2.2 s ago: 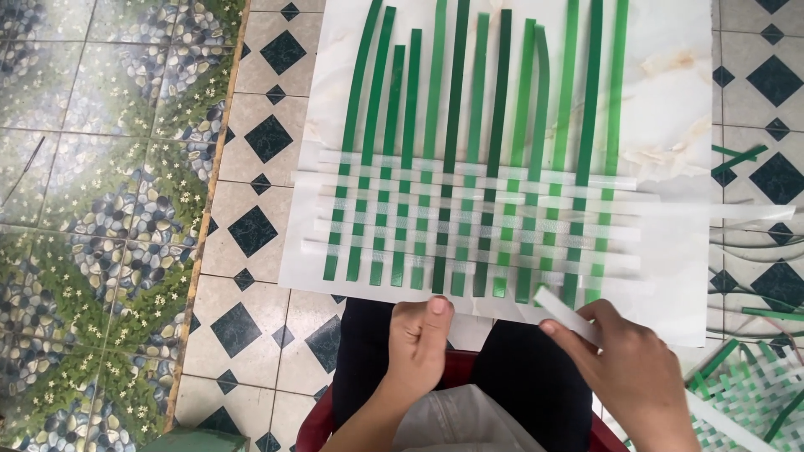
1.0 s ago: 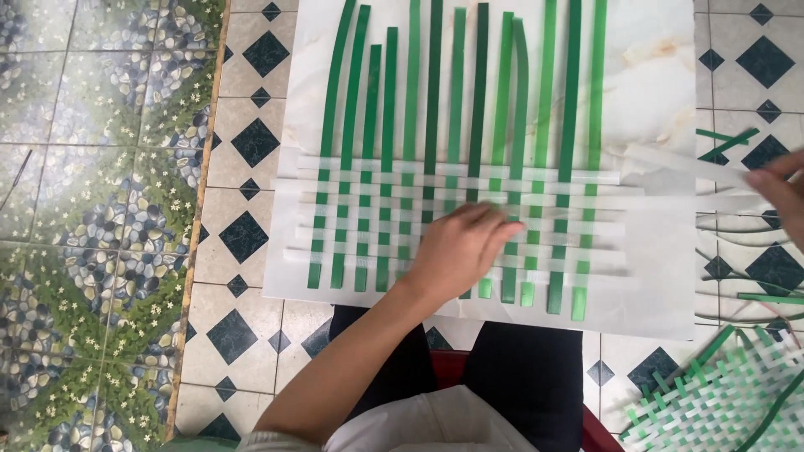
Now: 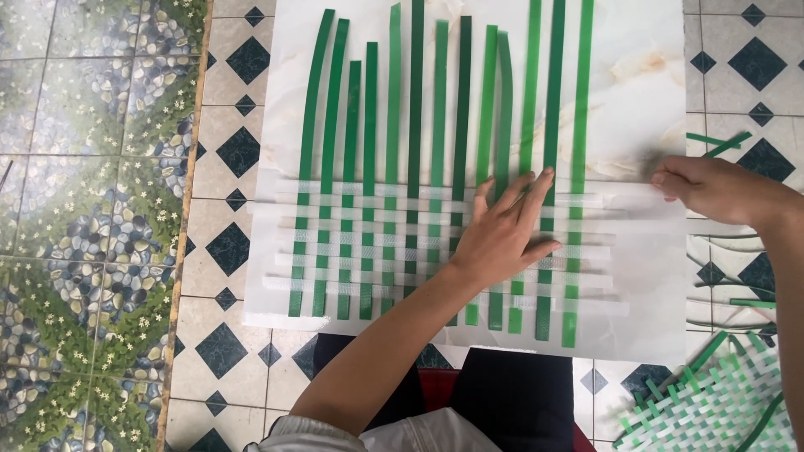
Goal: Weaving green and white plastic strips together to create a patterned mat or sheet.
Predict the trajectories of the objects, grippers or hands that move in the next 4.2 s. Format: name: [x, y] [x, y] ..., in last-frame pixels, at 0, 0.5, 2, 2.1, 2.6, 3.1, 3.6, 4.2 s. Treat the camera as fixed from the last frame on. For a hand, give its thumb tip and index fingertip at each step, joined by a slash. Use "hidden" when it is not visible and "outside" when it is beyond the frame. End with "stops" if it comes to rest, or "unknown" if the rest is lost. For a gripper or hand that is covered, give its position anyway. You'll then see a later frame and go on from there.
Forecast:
translucent white plastic strip: [703, 191] [730, 197] [741, 205] [740, 205] [747, 202] [739, 193] [733, 202] [717, 208]
left hand: [560, 243]/[548, 174] [562, 242]/[554, 176] [562, 242]/[553, 177] [563, 243]/[553, 177] [564, 244]/[554, 178] [559, 245]/[562, 182] [521, 218]/[511, 155] [549, 216]/[500, 151]
right hand: [659, 177]/[664, 199] [596, 172]/[598, 184] [621, 170]/[612, 177] [621, 169]/[611, 176] [613, 169]/[610, 167] [597, 178]/[608, 161] [557, 210]/[552, 184] [551, 214]/[547, 189]

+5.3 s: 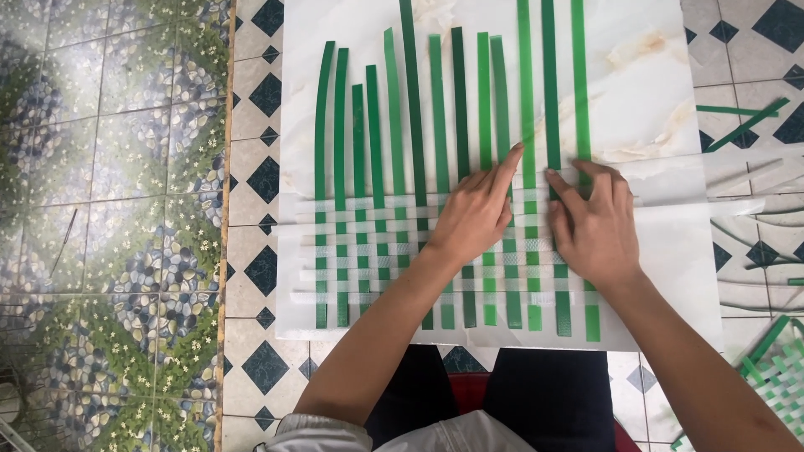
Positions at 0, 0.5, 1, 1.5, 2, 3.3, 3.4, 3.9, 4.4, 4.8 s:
translucent white plastic strip: [685, 163] [674, 161] [690, 173] [687, 174] [684, 177] [693, 173] [693, 173] [692, 174] [693, 174] [675, 176]
left hand: [503, 198]/[520, 148] [500, 196]/[520, 148] [502, 189]/[527, 132] [517, 181]/[521, 121] [517, 175]/[546, 120] [511, 178]/[565, 116] [511, 178]/[566, 114] [513, 182]/[562, 105] [510, 191]/[558, 123] [498, 211]/[472, 140]
right hand: [559, 205]/[552, 176] [556, 202]/[554, 177] [558, 205]/[557, 173] [558, 204]/[564, 171] [557, 205]/[564, 171] [557, 205]/[567, 170] stops

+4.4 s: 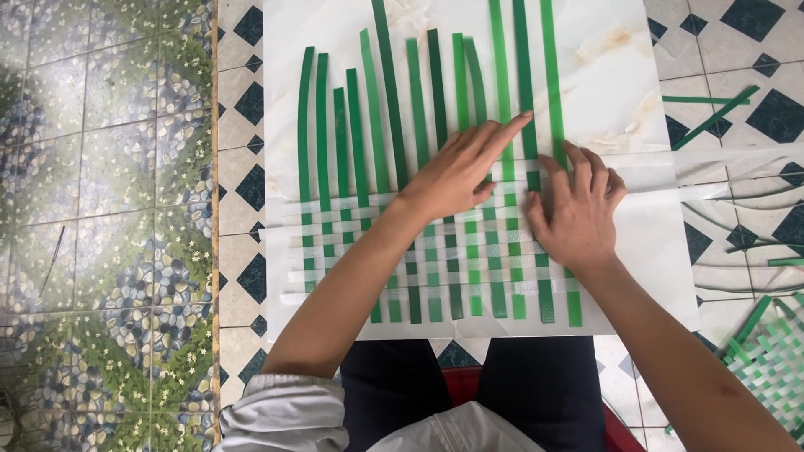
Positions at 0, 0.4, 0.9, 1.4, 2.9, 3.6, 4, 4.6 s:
translucent white plastic strip: [656, 158] [641, 162] [616, 167] [601, 152] [611, 156] [615, 154] [617, 153] [613, 170]
left hand: [488, 184]/[527, 115] [477, 204]/[447, 136] [477, 211]/[446, 146] [463, 208]/[435, 154] [454, 172]/[446, 147] [457, 145]/[444, 140] [450, 149]/[443, 143] [453, 152]/[445, 143]
right hand: [533, 194]/[541, 160] [533, 196]/[544, 160] [474, 203]/[482, 165] [476, 199]/[473, 171] [479, 201]/[477, 175] [481, 201]/[480, 181] [480, 203]/[482, 176] [476, 202]/[489, 171]

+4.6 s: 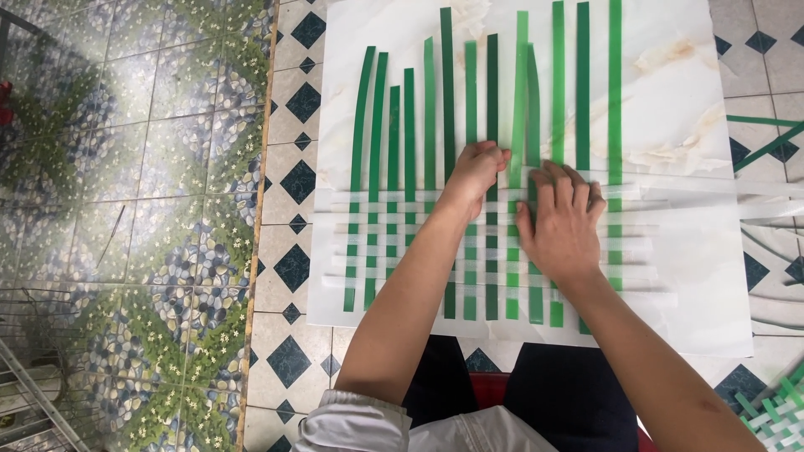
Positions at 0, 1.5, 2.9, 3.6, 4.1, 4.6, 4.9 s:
translucent white plastic strip: [668, 182] [652, 178] [649, 171] [651, 177] [653, 174] [654, 175] [648, 176]
left hand: [500, 156]/[492, 147] [482, 205]/[493, 156] [501, 185]/[508, 133] [503, 173]/[515, 136] [500, 168]/[510, 146] [497, 177]/[507, 154] [521, 226]/[506, 183]

